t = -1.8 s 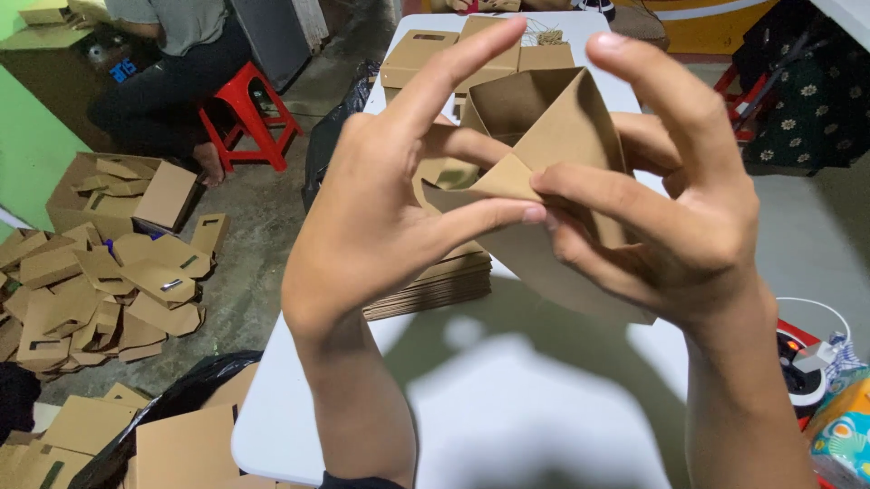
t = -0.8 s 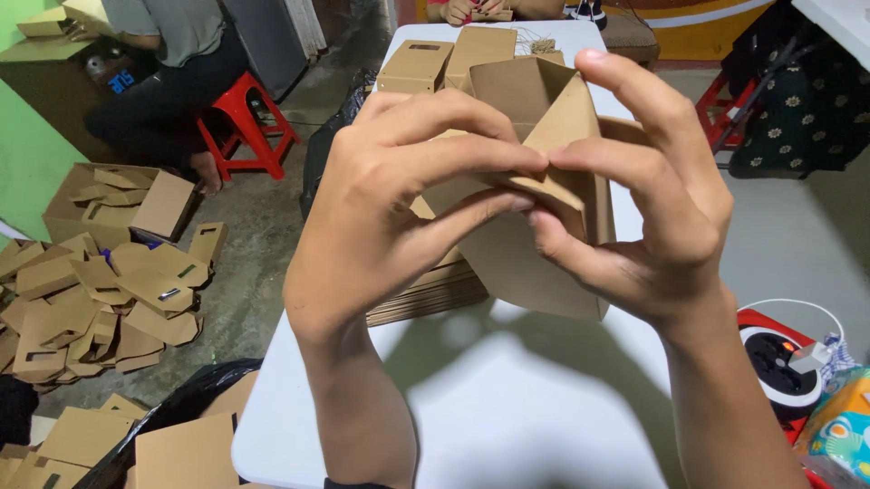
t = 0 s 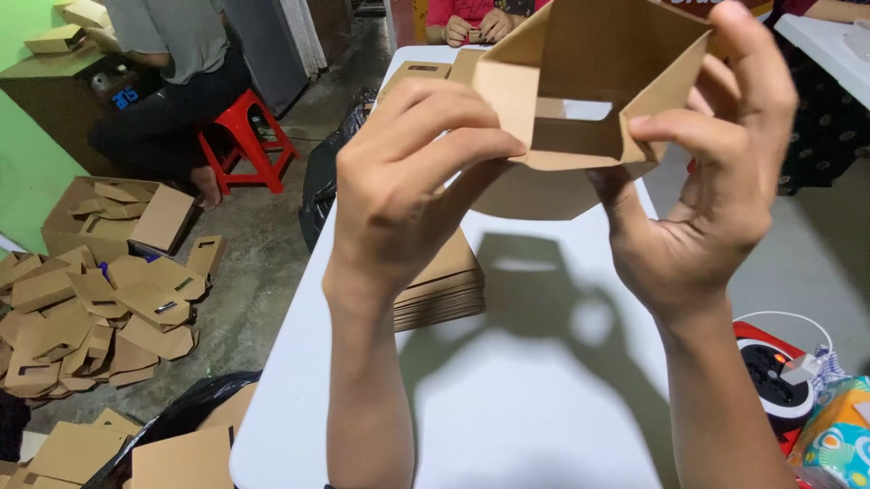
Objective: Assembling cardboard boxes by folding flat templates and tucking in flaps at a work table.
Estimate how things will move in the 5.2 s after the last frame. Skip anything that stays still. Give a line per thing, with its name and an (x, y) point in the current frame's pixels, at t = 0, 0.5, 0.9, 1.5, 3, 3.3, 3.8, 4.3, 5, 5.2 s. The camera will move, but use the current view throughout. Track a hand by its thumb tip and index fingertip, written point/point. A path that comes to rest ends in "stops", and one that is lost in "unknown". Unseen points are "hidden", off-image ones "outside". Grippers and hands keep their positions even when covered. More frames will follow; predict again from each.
brown cardboard box: (578, 115) (558, 126) (554, 139) (522, 141) (527, 384) (514, 395) (523, 398) (518, 402) (521, 392) (521, 395)
left hand: (517, 137)/(512, 143) (539, 186)/(485, 25) (543, 198)/(495, 44) (490, 149)/(467, 27) outside/(556, 426) outside/(539, 449) (512, 483)/(513, 404) (506, 477)/(514, 409) (512, 473)/(517, 393) (515, 475)/(515, 396)
right hand: (604, 157)/(633, 119) (756, 167)/(680, 134) (665, 168)/(604, 122) (667, 227)/(655, 140) outside/(574, 483) outside/(536, 484) (538, 488)/(531, 467) outside/(516, 456) stops

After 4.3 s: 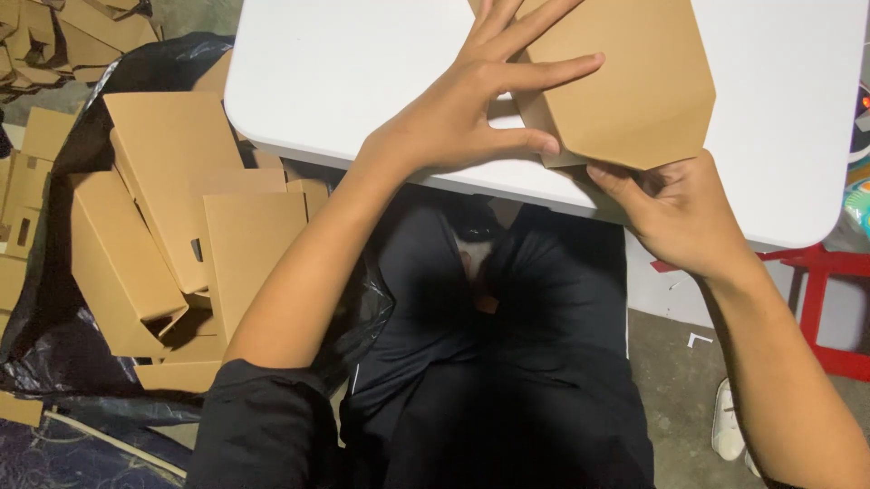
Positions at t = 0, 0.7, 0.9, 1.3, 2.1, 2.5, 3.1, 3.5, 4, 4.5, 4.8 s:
brown cardboard box: (612, 54) (612, 49) (612, 51) (610, 51) (601, 60) (674, 72) (594, 85) (595, 7) (553, 24) (553, 17) (552, 9)
left hand: (566, 149)/(600, 65) (557, 162)/(610, 46) (561, 164)/(606, 49) (550, 163)/(602, 43) (589, 55)/outside (677, 211)/outside (620, 276)/(719, 77) (627, 165)/(664, 43) (567, 153)/(592, 97) (571, 156)/(594, 115) (562, 154)/(594, 115)
right hand: (591, 167)/(579, 132) (584, 170)/(578, 135) (584, 165)/(578, 134) (579, 162)/(576, 132) (656, 150)/(695, 75) (839, 141)/outside (694, 246)/(707, 164) (636, 132)/(699, 77) (596, 153)/(617, 103) (595, 151)/(606, 119) (598, 157)/(610, 112)

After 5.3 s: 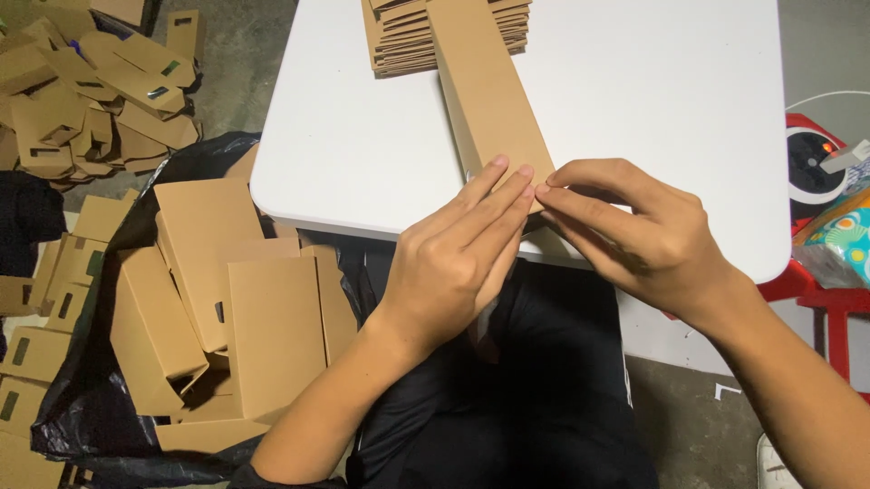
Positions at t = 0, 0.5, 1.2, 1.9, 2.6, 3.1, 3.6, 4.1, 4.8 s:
brown cardboard box: (489, 111) (490, 110) (497, 110) (659, 201) (659, 227) (650, 188) (687, 121) (713, 37) (621, 53)
left hand: (516, 213)/(537, 190) (519, 212)/(537, 190) (528, 213)/(533, 185) (596, 252)/(621, 137) (572, 264)/(597, 116) (576, 139)/(600, 46) (639, 51)/(697, 26) outside (588, 90)/(627, 59)
right hand: (553, 207)/(542, 188) (563, 204)/(542, 189) (567, 208)/(593, 139) (834, 260)/(744, 132) (828, 351)/(769, 178) (764, 141)/(721, 121) (776, 80)/(709, 45) (810, 4)/outside (694, 102)/(655, 74)

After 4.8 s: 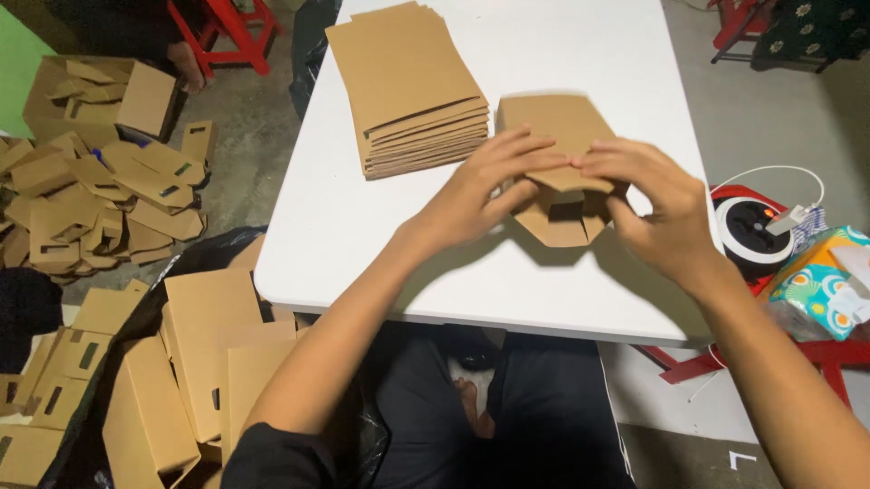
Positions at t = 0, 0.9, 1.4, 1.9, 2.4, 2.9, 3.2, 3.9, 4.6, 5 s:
brown cardboard box: (557, 156) (556, 149) (547, 150) (549, 170) (549, 186) (567, 199) (579, 210) (600, 181) (609, 176) (603, 184)
left hand: (536, 184)/(563, 160) (537, 207)/(563, 179) (535, 205)/(555, 184) (544, 203)/(561, 190) (554, 196)/(568, 193) (557, 180)/(568, 173) (562, 174)/(571, 169) (572, 136)/(579, 130) (587, 136)/(595, 127) (584, 124)/(602, 121)
right hand: (620, 189)/(584, 171) (552, 200)/(549, 202) (558, 202)/(556, 201) (580, 195)/(573, 194) (568, 189)/(574, 187) (581, 167)/(586, 183) (604, 145)/(594, 172) (679, 119)/(671, 149) (672, 115)/(667, 133) (663, 121)/(659, 144)

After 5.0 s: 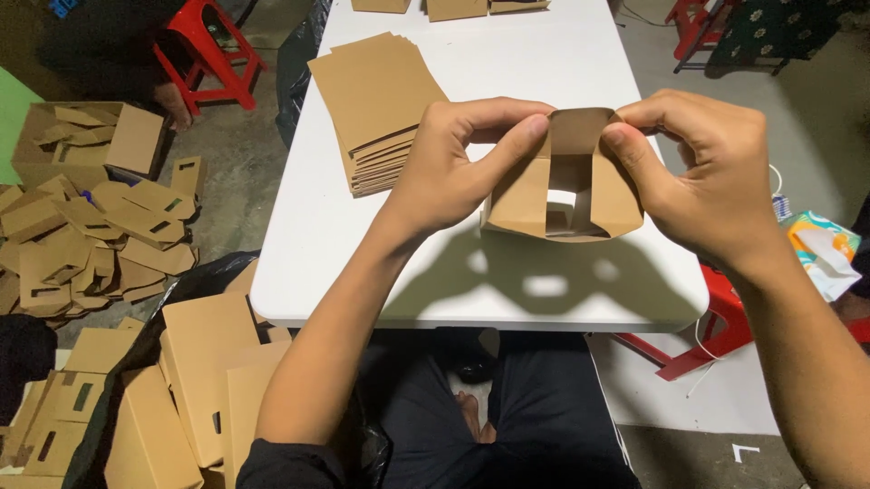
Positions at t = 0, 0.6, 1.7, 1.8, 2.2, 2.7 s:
brown cardboard box: (567, 179) (561, 183) (529, 180) stops
left hand: (542, 126)/(559, 124) (543, 140)/(547, 122) (509, 243)/(537, 223) (519, 255)/(536, 213) (519, 240)/(522, 190) (513, 232)/(525, 196)
right hand: (614, 121)/(613, 141) (605, 122)/(606, 145) (558, 246)/(545, 243) (548, 263)/(542, 246) (543, 243)/(546, 186) (542, 232)/(540, 201)

